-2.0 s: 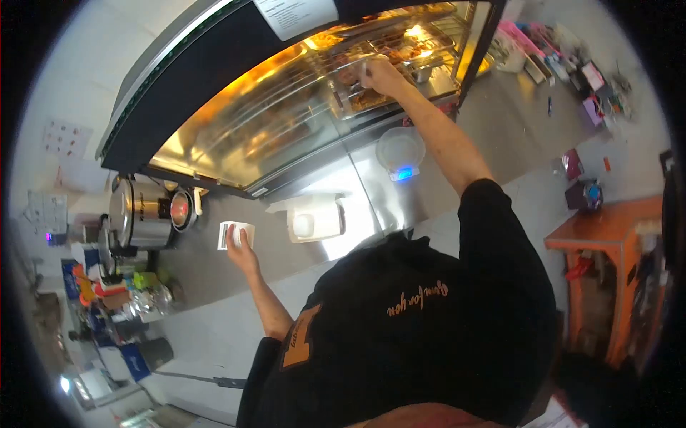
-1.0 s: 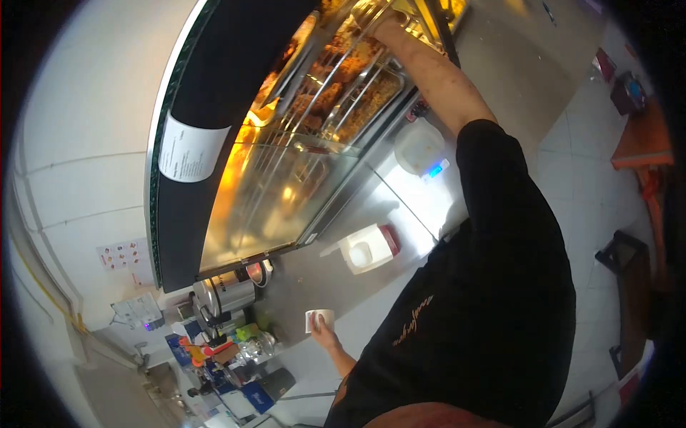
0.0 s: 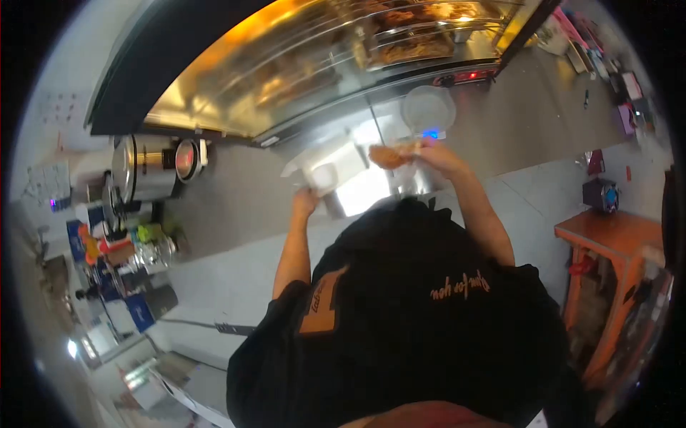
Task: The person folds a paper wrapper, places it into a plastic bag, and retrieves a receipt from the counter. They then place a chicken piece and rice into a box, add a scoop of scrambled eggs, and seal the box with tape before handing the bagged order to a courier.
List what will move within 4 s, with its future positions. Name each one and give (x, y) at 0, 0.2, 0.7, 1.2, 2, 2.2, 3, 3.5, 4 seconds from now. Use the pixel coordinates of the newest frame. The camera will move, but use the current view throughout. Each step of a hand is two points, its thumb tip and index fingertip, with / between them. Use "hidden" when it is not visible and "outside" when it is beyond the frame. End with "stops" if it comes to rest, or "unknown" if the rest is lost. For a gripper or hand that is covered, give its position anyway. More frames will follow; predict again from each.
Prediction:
white printed order receipt: hidden hidden (318, 198) (247, 144) (221, 178) (219, 178) (378, 148) (535, 106) (594, 19)
white and red takeaway box: (327, 168) (339, 163) (335, 161) (327, 164) (327, 164) (327, 164) (420, 181) (563, 130) (581, 103)
fried chicken piece: (386, 157) (354, 153) (336, 159) (336, 159) (336, 159) (336, 159) (421, 177) (555, 132) (581, 101)
metal tongs: (407, 152) (367, 151) (420, 105) (367, 46) hidden hidden hidden hidden hidden
sliding glass warmer door: (273, 80) (273, 80) (273, 80) (273, 80) (428, 25) (431, 18) (431, 18) (431, 18) hidden
left hand: (317, 188)/(312, 192) (328, 187)/(325, 192) (324, 195)/(321, 188) (280, 160)/(238, 136) (248, 194)/(214, 171) (237, 190)/(214, 170) (391, 156)/(377, 133) (542, 120)/(533, 93) unknown
right hand: (401, 149)/(398, 152) (363, 159)/(370, 160) (422, 114)/(423, 107) (383, 62)/(392, 62) (473, 24)/(489, 25) (374, 102)/(381, 97) (450, 175)/(449, 178) (568, 141)/(564, 145) (613, 78)/(612, 79)

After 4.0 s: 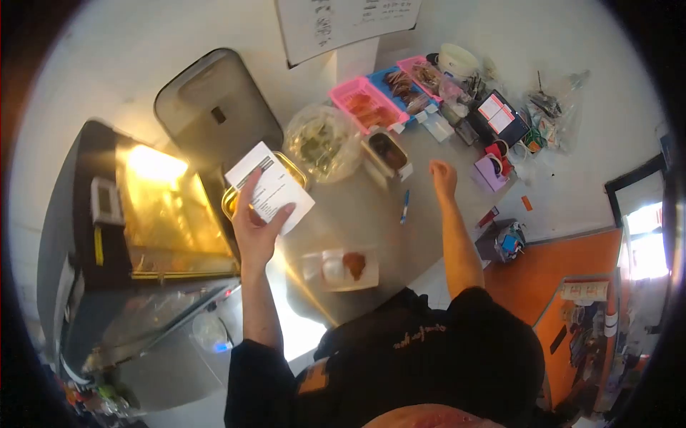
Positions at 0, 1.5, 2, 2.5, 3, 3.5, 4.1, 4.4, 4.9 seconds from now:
white printed order receipt: (270, 187) (280, 267) (275, 270) (268, 276) (264, 281) (269, 253) (265, 241) (266, 241) (263, 252)
white and red takeaway box: (347, 269) (347, 269) (367, 251) stops
black serving scoop: (268, 210) (268, 210) (268, 210) (268, 210) (268, 210) (265, 212) (242, 222) (242, 225) (257, 207)
left hand: (292, 210)/(262, 171) (292, 272)/(284, 266) (345, 272)/(344, 271) (249, 294)/(250, 268) (252, 281)/(262, 273) (255, 243)/(261, 245) (245, 235)/(253, 238) (243, 234)/(252, 236) (256, 246)/(254, 244)
right hand: (432, 162)/(432, 164) (352, 267)/(347, 246) (316, 154)/(314, 151) (322, 129)/(321, 129) (353, 268)/(346, 265) (274, 195)/(262, 198) (252, 221)/(253, 220) (245, 223)/(247, 224) (252, 204)/(252, 205)

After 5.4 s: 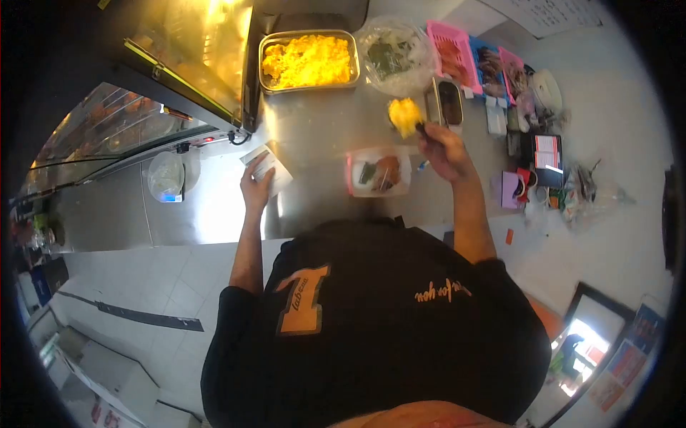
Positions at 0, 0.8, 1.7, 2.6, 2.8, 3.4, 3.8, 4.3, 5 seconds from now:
white printed order receipt: (267, 169) (263, 204) (435, 205) (453, 172) stops
black serving scoop: (409, 120) (357, 76) (288, 56) stops
portion of scrambled eggs: (404, 113) hidden (381, 162) stops
blue pen: (423, 165) (423, 165) (466, 182) (462, 192) (460, 201) (465, 199) (460, 186) (454, 174) (454, 174)
left hand: (273, 171)/(266, 157) (259, 217)/(256, 197) (437, 214)/(451, 199) (454, 192)/(461, 167) (453, 194)/(460, 167) (454, 195)/(461, 168) (458, 195)/(463, 167) (458, 195)/(465, 167) (471, 195)/(472, 174)
right hand: (428, 127)/(420, 125) (366, 94)/(366, 91) (472, 190)/(474, 187) (470, 185)/(466, 185) (468, 188)/(464, 189) (473, 189)/(468, 189) (472, 184)/(473, 179) (546, 164)/(555, 166) (503, 191)/(506, 189)

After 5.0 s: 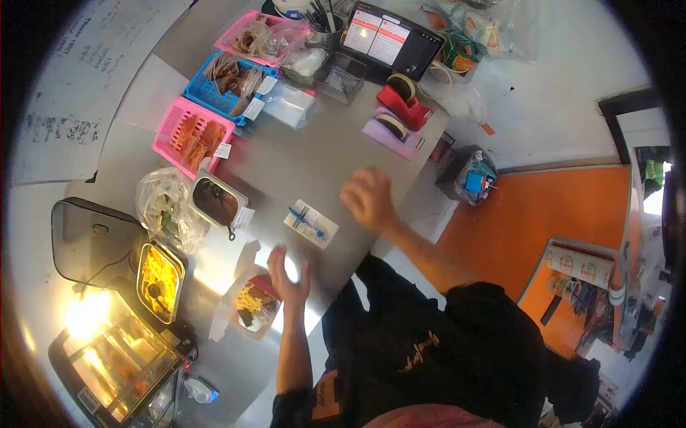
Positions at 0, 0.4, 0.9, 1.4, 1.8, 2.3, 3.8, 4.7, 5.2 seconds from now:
white and red takeaway box: (255, 303) (253, 315) (260, 297) (267, 296) (268, 295) (277, 299) stops
left hand: (310, 264)/(283, 248) (231, 321)/(236, 318) (252, 322)/(235, 323) (258, 333)/(254, 322) (244, 335)/(250, 325) (255, 334)/(237, 324) (331, 320)/(305, 317) (526, 266)/(511, 263) (540, 280)/(530, 279)
right hand: (345, 199)/(349, 188) (245, 320)/(237, 306) (266, 306)/(268, 293) (277, 306)/(276, 289) (266, 300)/(272, 290) (286, 299)/(281, 283) unknown

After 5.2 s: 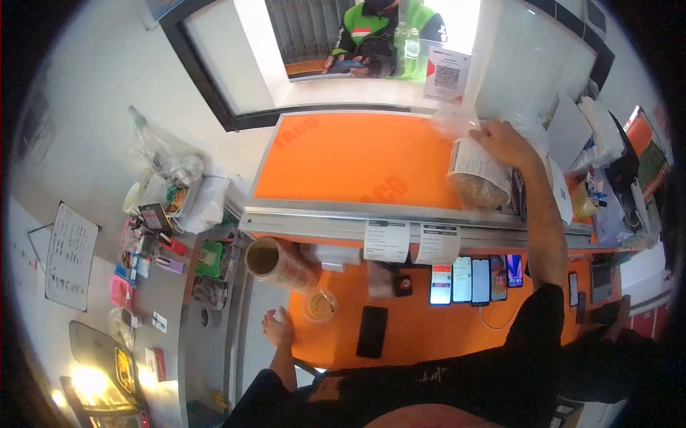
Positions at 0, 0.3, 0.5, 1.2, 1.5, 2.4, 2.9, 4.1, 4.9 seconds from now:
white printed order receipt: (160, 321) (160, 321) (160, 321) (160, 321) (160, 321) (160, 321) (160, 321) (160, 321) (155, 342)
white and red takeaway box: (155, 364) (155, 364) (155, 364) (155, 364) (155, 364) (155, 364) (153, 358) (145, 355) (145, 342)
clear plastic bag with packed order: (478, 171) (459, 149) (394, 123) (348, 75) (297, 98) hidden hidden hidden hidden
left hand: (282, 309)/(275, 313) (281, 310)/(277, 315) (281, 309)/(276, 314) (281, 309)/(275, 312) (278, 310)/(272, 310) (158, 372)/(142, 362) (159, 362)/(150, 360) (145, 359)/(140, 352) (143, 348)/(139, 345)
right hand: (474, 129)/(485, 131) (454, 91)/(459, 98) (403, 69)/(410, 80) (353, 62)/(365, 58) (318, 119)/(325, 103) (178, 291)/(183, 278) (170, 273)/(174, 266) (140, 349)/(145, 345) (152, 337)/(151, 327)

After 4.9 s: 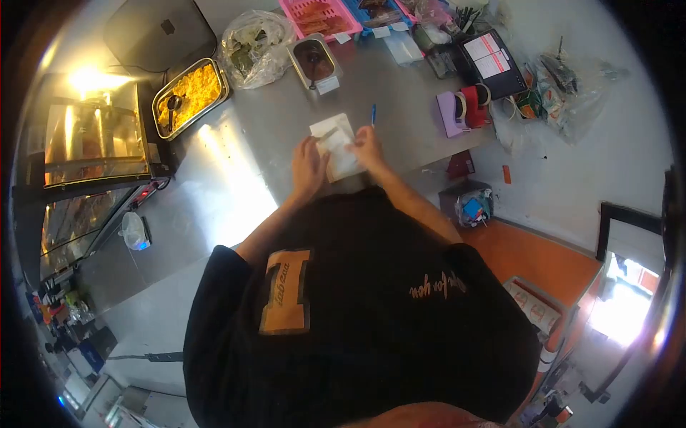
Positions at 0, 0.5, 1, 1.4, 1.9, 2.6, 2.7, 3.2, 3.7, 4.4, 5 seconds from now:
white printed order receipt: (339, 151) (341, 148) (340, 148) (337, 148) (340, 148) (339, 148) (338, 148) (337, 148) (326, 146) (431, 98) (430, 104)
white and red takeaway box: (337, 147) (342, 149) (342, 149) (339, 148) (340, 148) (339, 147) (338, 148) (337, 148) (325, 150) (431, 99) (430, 106)
small clear sauce packet: hidden hidden hidden hidden hidden hidden hidden hidden hidden outside (420, 73)
left hand: (329, 155)/(319, 138) (336, 151)/(337, 130) (335, 151)/(328, 121) (340, 164)/(330, 139) (337, 148)/(325, 128) (337, 174)/(336, 148) (338, 174)/(336, 149) (338, 175)/(334, 151) (334, 169)/(321, 134) (437, 105)/(429, 75) (418, 87)/(409, 82)
right hand: (347, 145)/(359, 132) (459, 130)/(475, 128) (461, 129)/(460, 128) (417, 137)/(417, 140) (357, 138)/(366, 129) (462, 135)/(460, 133) (462, 144)/(461, 140) (351, 166)/(355, 165) (347, 189)/(343, 180) outside (433, 70)/(429, 63)

